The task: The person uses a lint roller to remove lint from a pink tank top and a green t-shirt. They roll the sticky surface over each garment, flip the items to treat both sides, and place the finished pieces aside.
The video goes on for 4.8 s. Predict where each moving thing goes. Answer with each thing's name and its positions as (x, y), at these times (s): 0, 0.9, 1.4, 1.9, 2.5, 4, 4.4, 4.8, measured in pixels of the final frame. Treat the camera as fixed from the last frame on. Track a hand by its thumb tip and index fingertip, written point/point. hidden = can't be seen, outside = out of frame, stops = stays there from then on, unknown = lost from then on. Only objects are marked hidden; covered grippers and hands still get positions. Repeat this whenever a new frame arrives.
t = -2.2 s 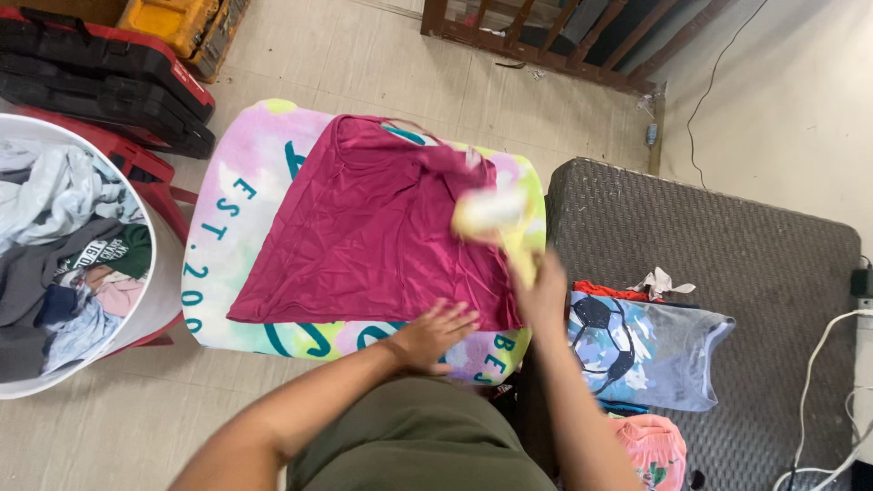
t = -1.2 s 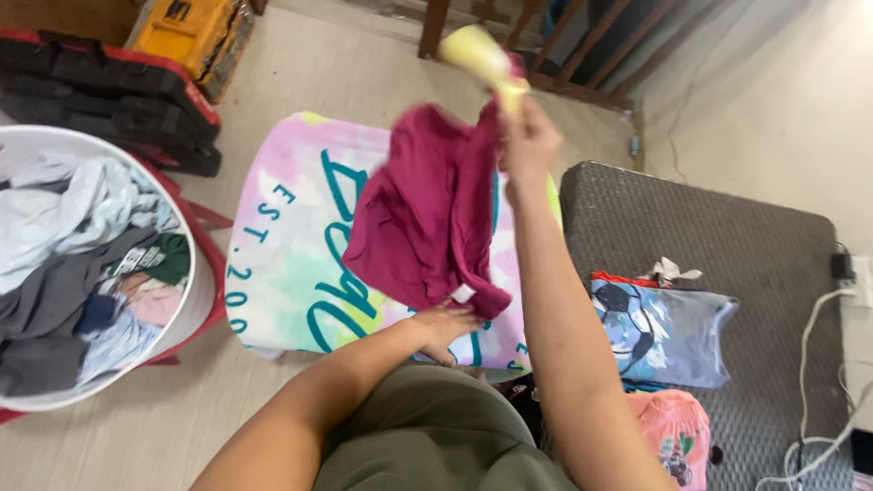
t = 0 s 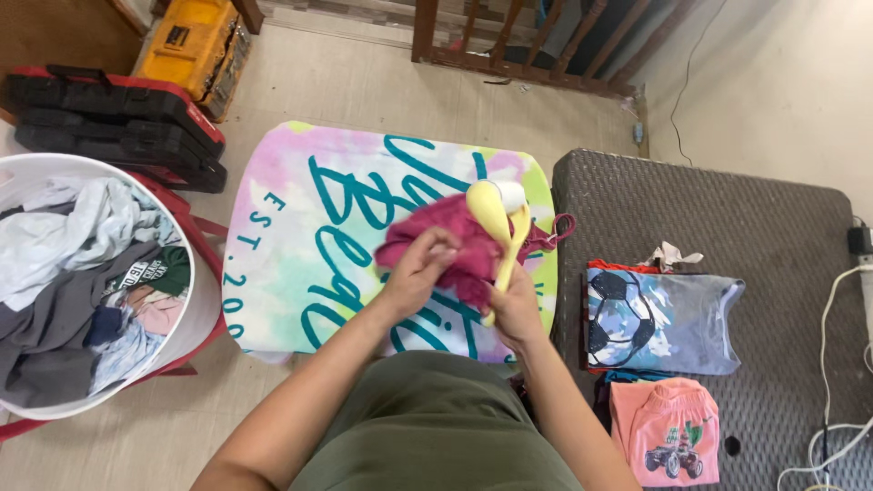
pink tank top: (450, 243) (394, 181) (414, 223) (415, 177) (403, 173) (413, 216) (407, 219) (407, 219)
yellow lint roller: (502, 221) (541, 241) (551, 283) (570, 137) (563, 211) (569, 289) (403, 222) (461, 229)
left hand: (453, 255)/(456, 247) (390, 101)/(369, 48) (334, 284)/(291, 268) (326, 132)/(329, 130) (322, 217)/(283, 161) (347, 306)/(320, 252) (343, 282)/(328, 235) (341, 296)/(329, 227)
right hand: (482, 276)/(489, 264) (520, 277)/(523, 272) (519, 316)/(539, 304) (524, 172)/(527, 169) (526, 255)/(531, 247) (586, 287)/(585, 271) (434, 230)/(426, 205) (488, 233)/(479, 219)

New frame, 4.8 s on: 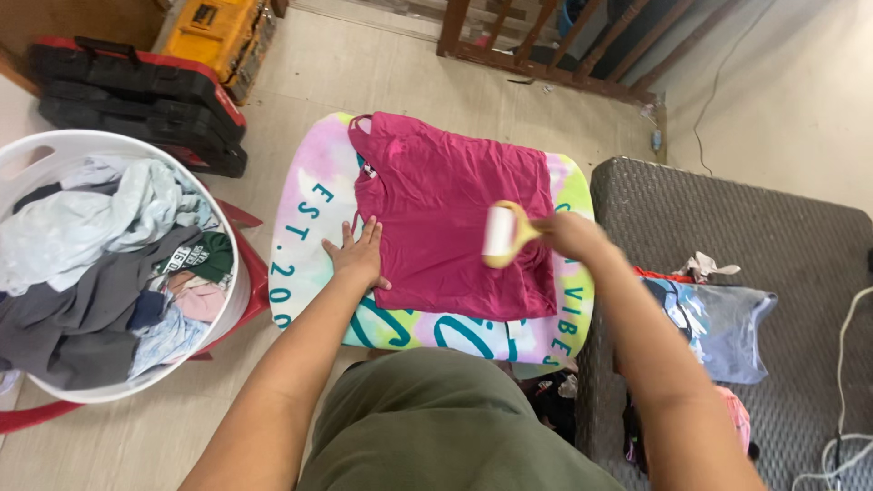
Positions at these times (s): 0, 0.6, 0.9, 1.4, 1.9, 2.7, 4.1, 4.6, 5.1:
pink tank top: (450, 218) (450, 218) (450, 218) (450, 218) (473, 220) (459, 255) (465, 234) stops
yellow lint roller: (510, 233) (602, 215) (426, 191) (572, 219) (634, 255) (535, 332) (576, 230) (600, 244) (614, 260)
left hand: (388, 294)/(378, 224) (394, 272)/(383, 221) (388, 266)/(391, 204) (385, 266)/(387, 199) (400, 281)/(364, 240) (389, 352)/(377, 319) (405, 266)/(375, 196) (407, 263)/(376, 195) (439, 231)/(433, 189)
right hand: (539, 239)/(529, 224) (624, 227)/(626, 217) (458, 197)/(451, 186) (598, 218)/(588, 205) (618, 282)/(629, 286) (548, 364)/(558, 354) (593, 240)/(593, 222) (633, 262)/(634, 245) (626, 284)/(639, 269)

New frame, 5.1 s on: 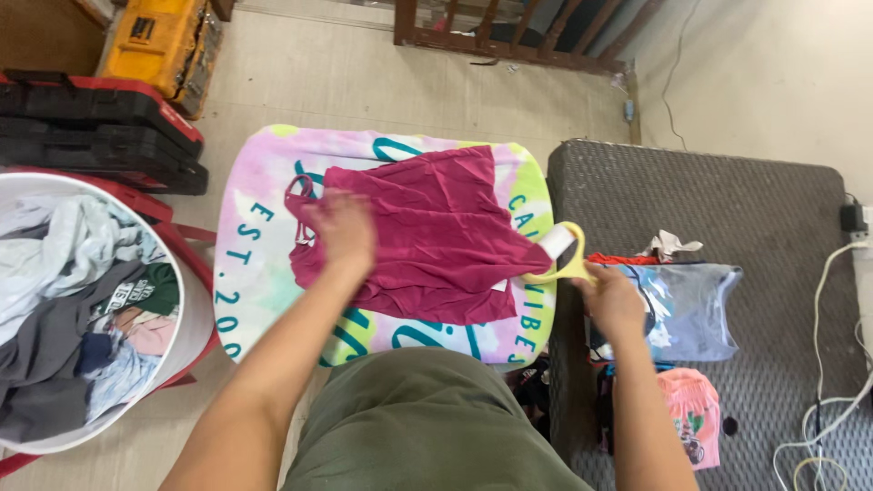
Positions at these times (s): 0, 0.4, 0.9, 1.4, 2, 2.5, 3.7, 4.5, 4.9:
pink tank top: (416, 239) (405, 226) (412, 229) (421, 246) (434, 55) (407, 215) (411, 227) stops
yellow lint roller: (561, 255) (516, 276) (580, 205) (476, 132) outside (545, 271) (541, 294) (403, 233) (559, 242)
left hand: (381, 244)/(369, 202) (449, 266)/(446, 268) (457, 271)/(459, 259) (362, 201)/(351, 212) (282, 25)/(280, 8) (333, 290)/(330, 290) (349, 312)/(346, 274) (350, 294)/(325, 221) (354, 287)/(327, 214)
right hand: (573, 279)/(587, 261) (539, 299)/(544, 280) (562, 236)/(556, 234) (468, 166)/(474, 149) (588, 29)/(604, 1) (537, 298)/(537, 287) (561, 300)/(558, 277) (425, 232)/(427, 225) (575, 245)/(575, 229)

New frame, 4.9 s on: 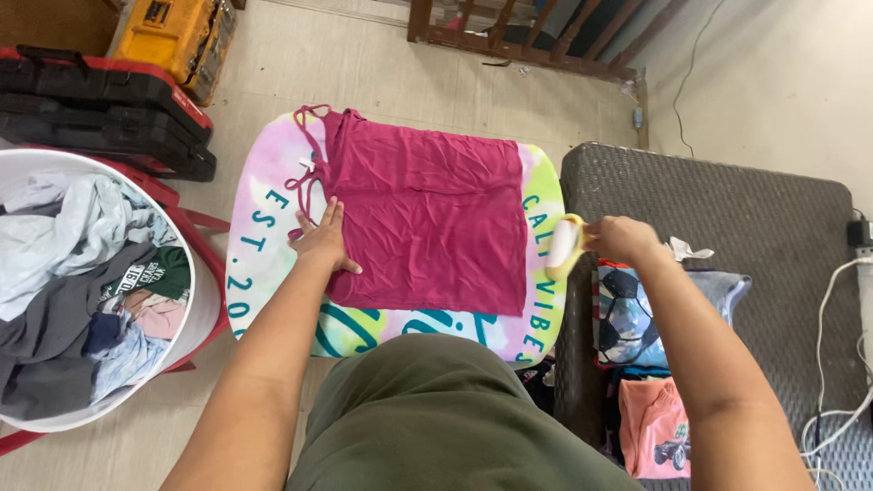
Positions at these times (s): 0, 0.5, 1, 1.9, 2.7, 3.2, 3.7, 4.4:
pink tank top: (426, 218) (421, 212) (423, 240) (427, 245) (427, 245) (427, 245) (427, 245) (423, 254)
yellow lint roller: (569, 244) (488, 273) (512, 327) (410, 233) (430, 190) (508, 191) (593, 217) (569, 248)
left hand: (361, 276)/(338, 200) (358, 308)/(361, 285) (352, 359)/(353, 353) (361, 281)/(350, 214) (357, 245)/(359, 184) (354, 248)/(355, 179) (485, 259)/(501, 229) (493, 263)/(496, 259)
right hand: (585, 248)/(586, 232) (501, 298)/(512, 280) (531, 354)/(535, 345) (436, 237)/(424, 214) (458, 193)/(450, 178) (530, 194)/(522, 177) (589, 246)/(614, 224) (502, 266)/(505, 218)

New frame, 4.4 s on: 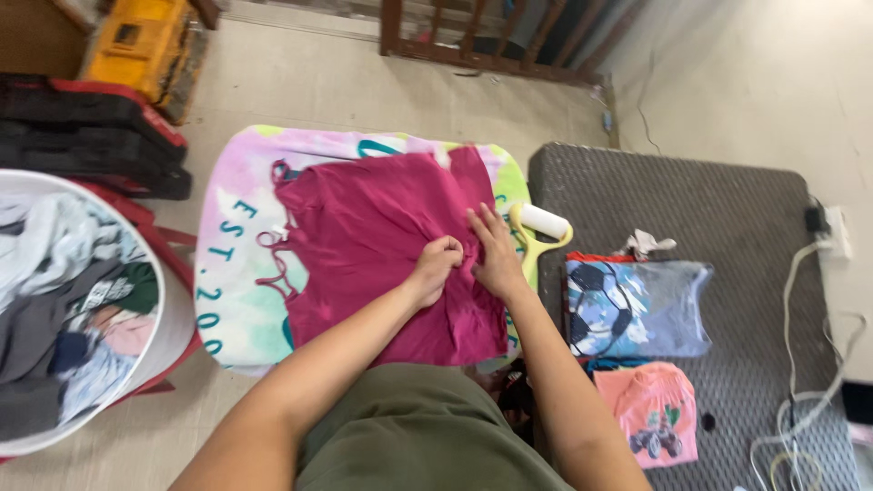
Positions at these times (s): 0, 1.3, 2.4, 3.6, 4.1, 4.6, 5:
pink tank top: (393, 252) (339, 295) (412, 220) (395, 238) (393, 66) (389, 205) (393, 219)
left hand: (464, 259)/(466, 254) (290, 274)/(302, 261) (251, 249)/(273, 239) (192, 187)/(213, 187) outside (230, 280)/(224, 260) (268, 317)/(254, 296)
right hand: (473, 261)/(472, 214) (338, 241)/(305, 258) (519, 249)/(523, 222) (601, 224)/(605, 215) (648, 76)/(649, 74) (549, 280)/(557, 284) (521, 307)/(534, 308)

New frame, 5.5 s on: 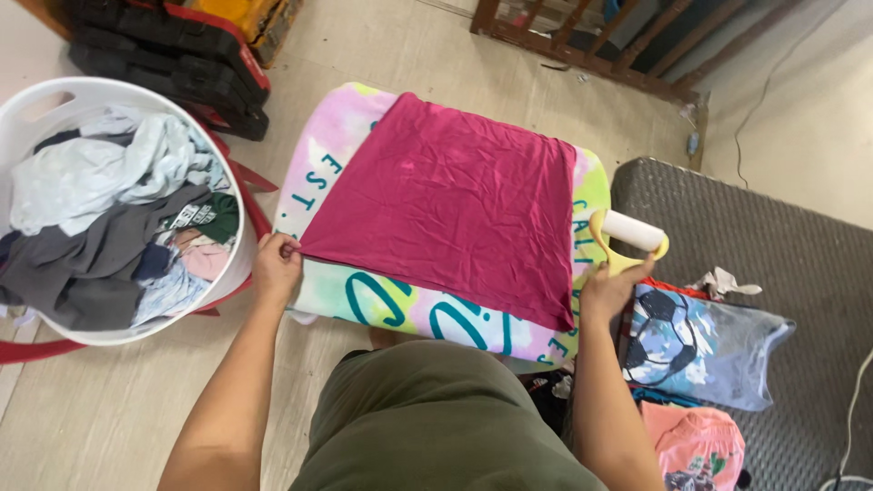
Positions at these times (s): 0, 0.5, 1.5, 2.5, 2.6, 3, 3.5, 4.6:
pink tank top: (450, 205) (450, 205) (450, 205) (450, 205) (450, 205) (450, 205) (450, 205) (479, 183)
yellow lint roller: (626, 245) (327, 237) (579, 306) (587, 249) (601, 251) (562, 161) (492, 164) (635, 228)
left hand: (298, 252)/(301, 244) (312, 250)/(312, 238) (316, 232)/(309, 218) (340, 223)/(348, 180) (340, 221)/(349, 178) (370, 189)/(369, 161) (381, 185)/(361, 152) (376, 145)/(374, 98)
right hand: (600, 262)/(650, 253) (351, 245)/(361, 206) (592, 308)/(603, 275) (603, 261)/(602, 237) (618, 264)/(618, 243) (576, 183)/(579, 170) (506, 188)/(496, 167) (610, 263)/(616, 257)

